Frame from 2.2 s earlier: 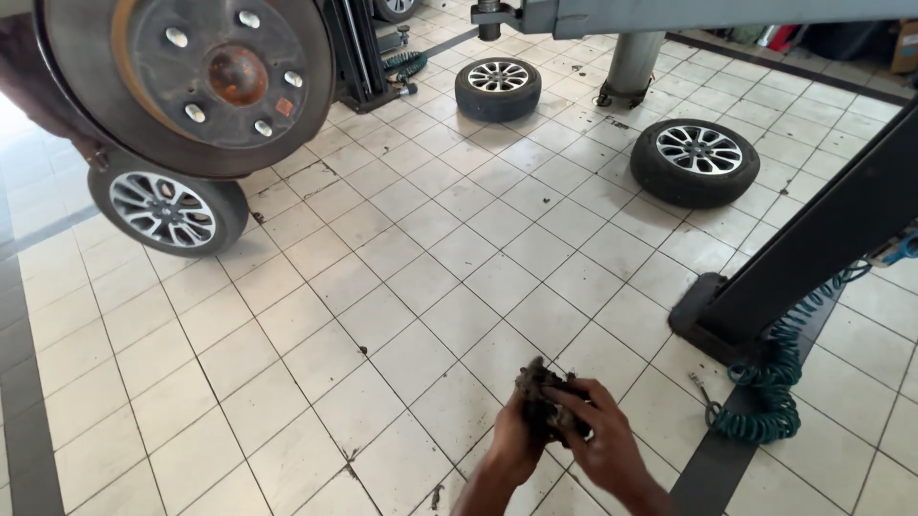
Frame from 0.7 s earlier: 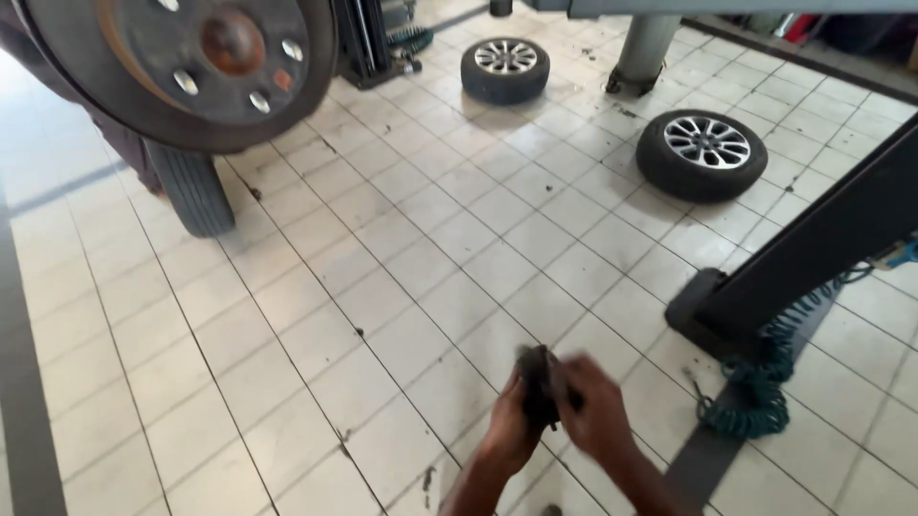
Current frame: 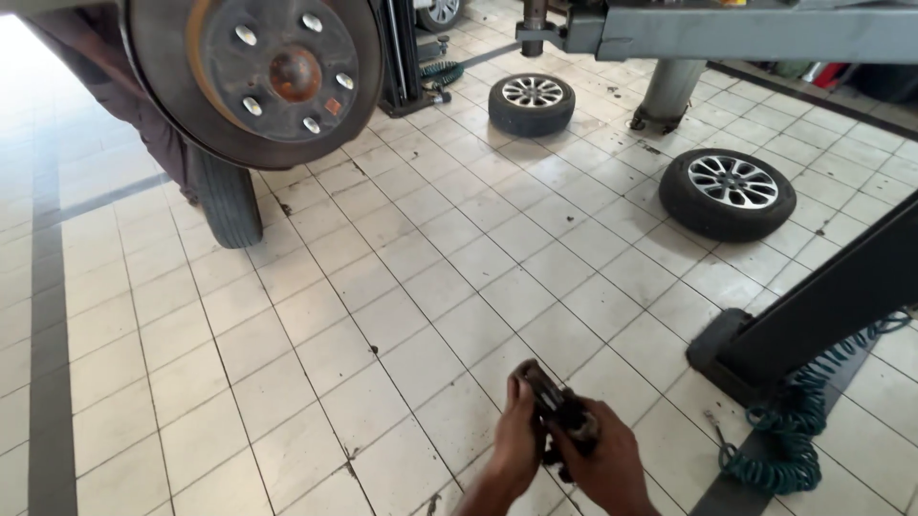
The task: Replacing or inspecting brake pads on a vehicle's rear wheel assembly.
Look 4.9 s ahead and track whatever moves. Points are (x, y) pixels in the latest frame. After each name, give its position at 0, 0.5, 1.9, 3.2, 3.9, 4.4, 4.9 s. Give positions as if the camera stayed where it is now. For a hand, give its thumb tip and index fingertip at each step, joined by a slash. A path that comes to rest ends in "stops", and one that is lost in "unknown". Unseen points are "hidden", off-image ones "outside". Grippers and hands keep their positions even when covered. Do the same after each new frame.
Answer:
worn brake pad: (538, 387) (521, 428) (503, 420) (505, 408) (517, 397) (503, 405) (472, 395)
dark dirty rag: (571, 426) hidden (543, 464) (532, 478) (567, 375) (661, 340) (563, 470)
left hand: (524, 383)/(537, 372) (496, 393)/(522, 404) (468, 386)/(509, 399) (484, 381)/(502, 369) (496, 378)/(512, 362) (487, 383)/(507, 368) (451, 380)/(466, 362)

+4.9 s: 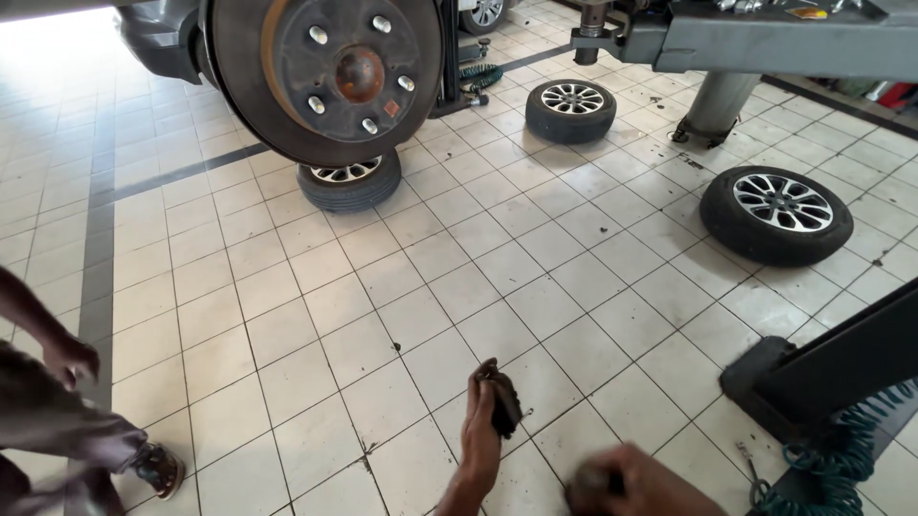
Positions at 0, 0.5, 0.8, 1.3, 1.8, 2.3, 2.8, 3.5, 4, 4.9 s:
worn brake pad: (501, 398) (514, 407) (490, 405) (485, 397) (500, 402) (502, 396) (542, 389) (546, 374) (549, 385) (615, 420)
dark dirty rag: (591, 484) (543, 400) (625, 389) (525, 404) (553, 409) (582, 431) (588, 431) (609, 416) (680, 409) (636, 410)
left hand: (481, 381)/(496, 365) (477, 396)/(512, 372) (448, 393)/(484, 373) (470, 383)/(492, 391) (471, 385)/(490, 384) (476, 383)/(489, 379) (522, 379)/(521, 363) (515, 358)/(532, 358) (581, 388)/(554, 356) (632, 454)/(605, 363)
right hand: (580, 493)/(579, 484) (538, 398)/(541, 379) (615, 368)/(614, 354) (518, 423)/(529, 391) (558, 402)/(556, 386) (603, 411)/(600, 392) (596, 405)/(594, 392) (614, 403)/(622, 386) (703, 392)/(694, 382) (655, 412)/(654, 386)

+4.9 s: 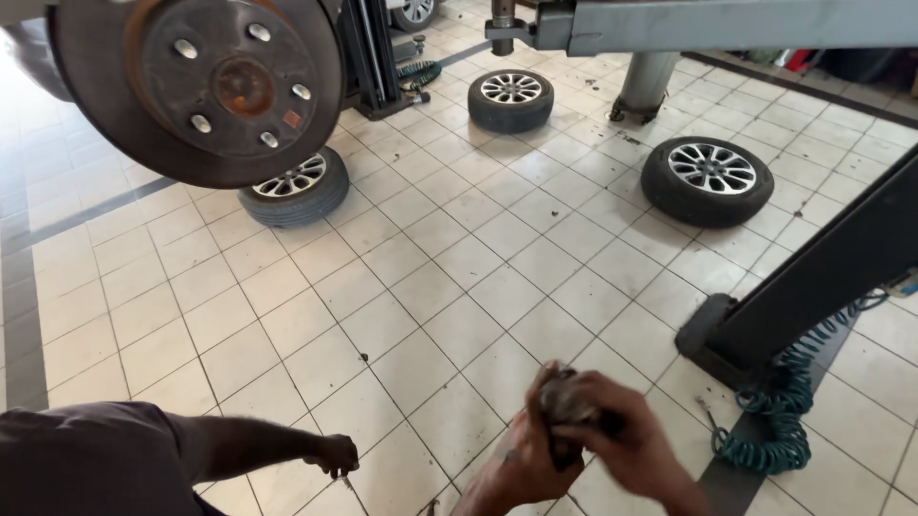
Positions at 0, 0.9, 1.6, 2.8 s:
worn brake pad: (554, 419) (556, 439) (677, 466) outside
dark dirty rag: (574, 404) (583, 421) (703, 448) outside
left hand: (575, 448)/(537, 364) (569, 467)/(539, 369) (682, 504)/(682, 404) outside
right hand: (591, 403)/(588, 378) (583, 429)/(591, 408) (718, 463)/(714, 449) outside

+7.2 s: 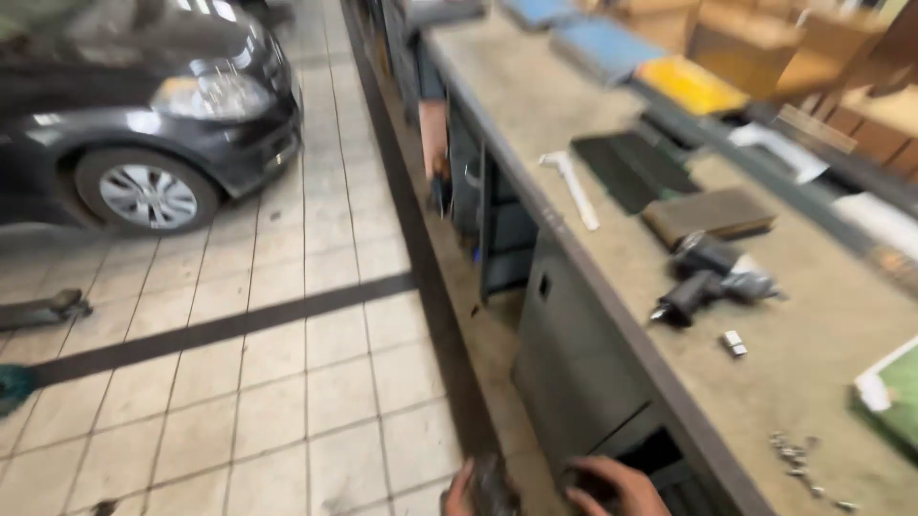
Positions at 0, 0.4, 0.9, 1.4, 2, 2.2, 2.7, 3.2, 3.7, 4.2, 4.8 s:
worn brake pad: hidden (502, 391) (552, 298) (538, 269) (550, 290) (552, 293) (544, 284) (562, 286) (581, 256) (594, 245) (598, 242)
dark brake pad: hidden (507, 320) (597, 224) (638, 235) (632, 191) stops
steel vernier caliper: (574, 186) (574, 186) (574, 186) (574, 186) (608, 186) (610, 185) (594, 76) (593, 48) (601, 57) (612, 66) (605, 60)
right hand: (578, 498)/(579, 468) (519, 425)/(532, 378) (605, 362)/(619, 340) (662, 404)/(701, 390) (638, 342)/(662, 331) (626, 329)/(658, 346) (652, 278)/(678, 274) (681, 266)/(679, 258) (642, 180)/(650, 165) (641, 168)/(650, 158) (645, 166)/(652, 156)

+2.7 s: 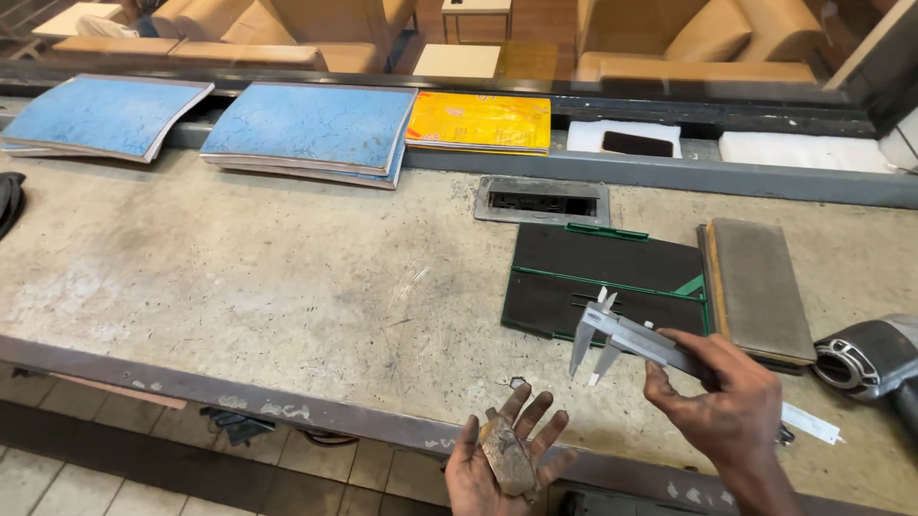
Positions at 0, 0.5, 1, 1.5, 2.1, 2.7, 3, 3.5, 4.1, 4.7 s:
worn brake pad: (508, 456) (502, 412) (519, 382) (529, 362) (529, 352) (527, 349) (530, 350) (541, 356) (523, 358) (519, 351)
steel vernier caliper: (681, 358) (773, 363) (721, 319) (656, 260) (599, 244) (578, 232) (602, 231) (629, 237) (582, 242) (628, 225)
left hand: (466, 411)/(525, 385) (476, 386)/(504, 372) (460, 354)/(520, 340) (469, 328)/(537, 318) (480, 321)/(534, 308) (474, 322)/(533, 304) (476, 322)/(535, 303) (487, 326)/(545, 309) (470, 328)/(528, 311) (460, 325)/(521, 300)
right hand: (647, 365)/(663, 334) (700, 348)/(676, 332) (628, 308)/(619, 273) (607, 285)/(602, 257) (603, 273)/(594, 247) (586, 274)/(573, 252) (591, 277)/(579, 256) (594, 291)/(583, 272) (567, 298)/(553, 281) (567, 287)/(555, 270)

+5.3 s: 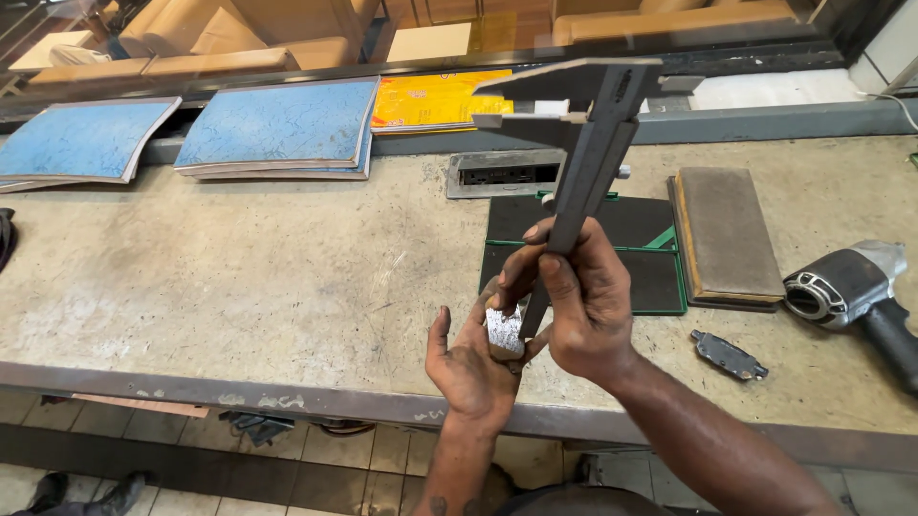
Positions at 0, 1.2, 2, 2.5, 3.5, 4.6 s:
worn brake pad: (503, 330) (483, 361) (462, 368) (473, 359) stops
steel vernier caliper: (577, 193) (555, 251) (607, 304) (637, 334) (634, 337) (639, 341)
left hand: (440, 309)/(506, 277) (433, 339)/(478, 322) (427, 352)/(461, 334) (440, 341)/(472, 326) stops
right hand: (547, 261)/(533, 243) (545, 298)/(525, 289) (613, 328)/(631, 298) (671, 354)/(672, 332) (659, 355)/(666, 332) (663, 362)/(671, 338)

